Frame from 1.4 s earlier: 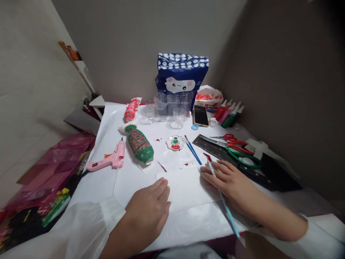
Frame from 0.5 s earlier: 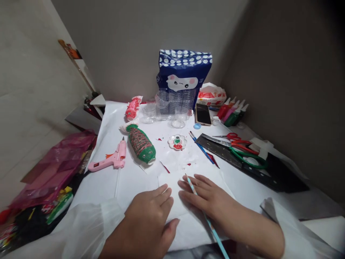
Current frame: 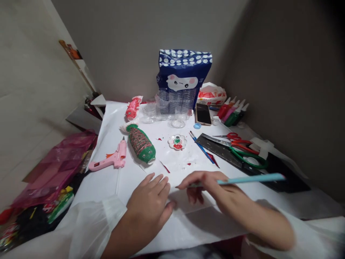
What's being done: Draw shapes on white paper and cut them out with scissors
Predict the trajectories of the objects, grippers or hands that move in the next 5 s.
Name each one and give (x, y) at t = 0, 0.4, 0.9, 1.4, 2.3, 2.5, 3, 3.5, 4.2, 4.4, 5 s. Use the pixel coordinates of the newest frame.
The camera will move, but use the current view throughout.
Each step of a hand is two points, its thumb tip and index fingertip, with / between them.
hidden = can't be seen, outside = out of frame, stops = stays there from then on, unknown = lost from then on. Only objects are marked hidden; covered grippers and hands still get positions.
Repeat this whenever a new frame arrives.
light blue pencil: (232, 181) (207, 185) (205, 190) (206, 191) (220, 201) (220, 194) (218, 197) (227, 199) (228, 197) (230, 198) (249, 205)
left hand: (172, 201)/(172, 186) (174, 206)/(167, 182) (167, 187)/(168, 181) (167, 187)/(168, 182) (168, 187)/(166, 182) (169, 188)/(167, 182) (172, 190)/(175, 178) (170, 190)/(172, 180) (168, 192)/(165, 179) (168, 193)/(164, 178) (167, 195)/(164, 180)
right hand: (197, 174)/(184, 185) (182, 187)/(182, 187) (177, 189)/(178, 192) (177, 191)/(178, 196) (187, 192)/(189, 198) (187, 189)/(190, 195) (187, 191)/(186, 196) (194, 188)/(195, 194) (194, 187)/(198, 194) (195, 185)/(198, 192) (205, 188)/(211, 196)

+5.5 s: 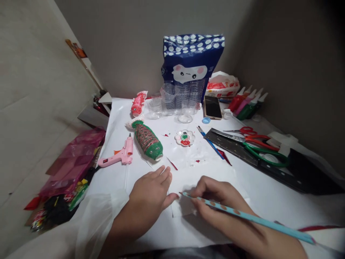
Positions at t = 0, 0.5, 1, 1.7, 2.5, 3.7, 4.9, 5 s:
light blue pencil: (246, 216) (218, 199) (219, 196) (217, 198) (219, 195) (218, 200) (245, 204) (248, 205)
right hand: (199, 202)/(200, 203) (185, 190)/(188, 195) (185, 189)/(188, 195) (183, 190)/(187, 197) (185, 191)/(190, 196) (183, 193)/(188, 200) (204, 193)/(210, 201) (206, 192)/(212, 200)

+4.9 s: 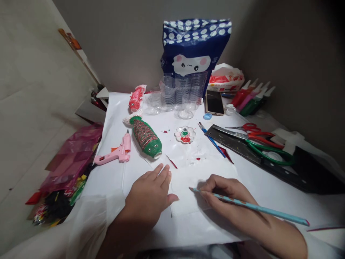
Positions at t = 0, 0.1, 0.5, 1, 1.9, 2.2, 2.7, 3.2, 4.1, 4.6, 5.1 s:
light blue pencil: (249, 206) (252, 206) (265, 208) (281, 210) (267, 205) (277, 207) (279, 207) (282, 208) (288, 224) (289, 225) (275, 244)
left hand: (173, 195)/(168, 174) (173, 195)/(168, 174) (172, 194)/(168, 174) (172, 193)/(168, 174) (172, 192)/(168, 174) (173, 192)/(169, 175) (171, 192)/(168, 174) (170, 193)/(169, 173) (176, 210)/(169, 173) (175, 210)/(168, 174) (172, 202)/(170, 173)
right hand: (204, 193)/(210, 201) (206, 192)/(212, 200) (214, 190)/(221, 199) (224, 187)/(229, 196) (218, 186)/(221, 193) (221, 185)/(228, 194) (224, 187)/(231, 196) (225, 186)/(232, 195) (228, 193)/(232, 201) (230, 190)/(234, 198) (245, 207)/(232, 203)

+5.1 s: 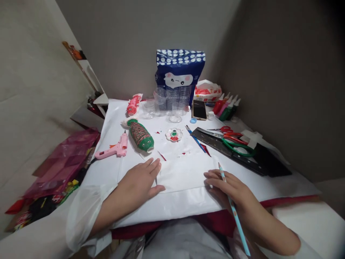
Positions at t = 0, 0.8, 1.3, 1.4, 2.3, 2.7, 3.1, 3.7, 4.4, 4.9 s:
light blue pencil: (233, 208) (233, 210) (232, 212) (232, 210) (271, 194) (226, 154) (232, 169) (230, 169) (234, 164) (239, 166)
left hand: (161, 187)/(160, 166) (161, 187)/(165, 186) (152, 182)/(149, 188) (147, 180)/(140, 185) (187, 194)/(199, 184) (181, 188)/(191, 176) (179, 191)/(194, 169) (192, 195)/(195, 171) (196, 198)/(195, 169) (193, 196)/(195, 171)
right hand: (216, 187)/(207, 183) (217, 187)/(210, 187) (216, 189)/(210, 187) (215, 190)/(209, 187) (238, 171)/(221, 161) (198, 158)/(201, 163) (201, 166)/(202, 168) (198, 166)/(198, 170) (203, 163)/(205, 168) (205, 162)/(207, 166)

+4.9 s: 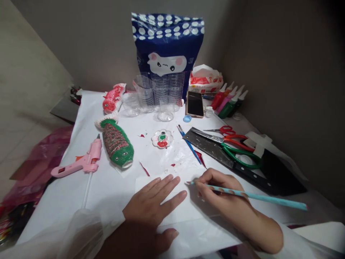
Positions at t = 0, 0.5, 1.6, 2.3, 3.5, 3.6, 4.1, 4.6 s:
light blue pencil: (246, 195) (239, 190) (243, 191) (232, 189) (233, 189) (235, 189) (233, 193) (234, 192)
right hand: (199, 182)/(201, 189) (197, 181)/(201, 189) (199, 180)/(204, 186) (193, 184)/(194, 190) (193, 185)/(196, 191) (194, 185)/(198, 191) (190, 186)/(193, 192) (192, 185)/(195, 193)

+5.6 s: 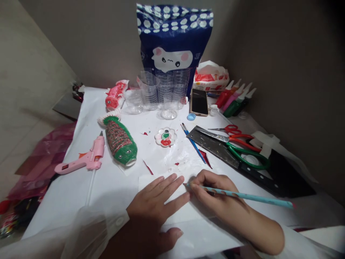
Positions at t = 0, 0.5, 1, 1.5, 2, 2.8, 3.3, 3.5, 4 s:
light blue pencil: (238, 195) (241, 191) (240, 187) (238, 187) (237, 191) (238, 188) (246, 185) stops
left hand: (185, 232)/(190, 194) (181, 229)/(189, 194) (184, 230)/(190, 194) (183, 230)/(191, 197) (186, 231)/(191, 196) (186, 232)/(191, 195) (183, 232)/(191, 197) (185, 232)/(191, 196) (178, 226)/(191, 197)
right hand: (194, 185)/(197, 193) (196, 184)/(201, 192) (198, 185)/(201, 192) (197, 186)/(200, 192) (196, 187)/(198, 195) (197, 187)/(201, 195) (202, 184)/(207, 192) (202, 181)/(208, 189) (202, 180)/(209, 187)

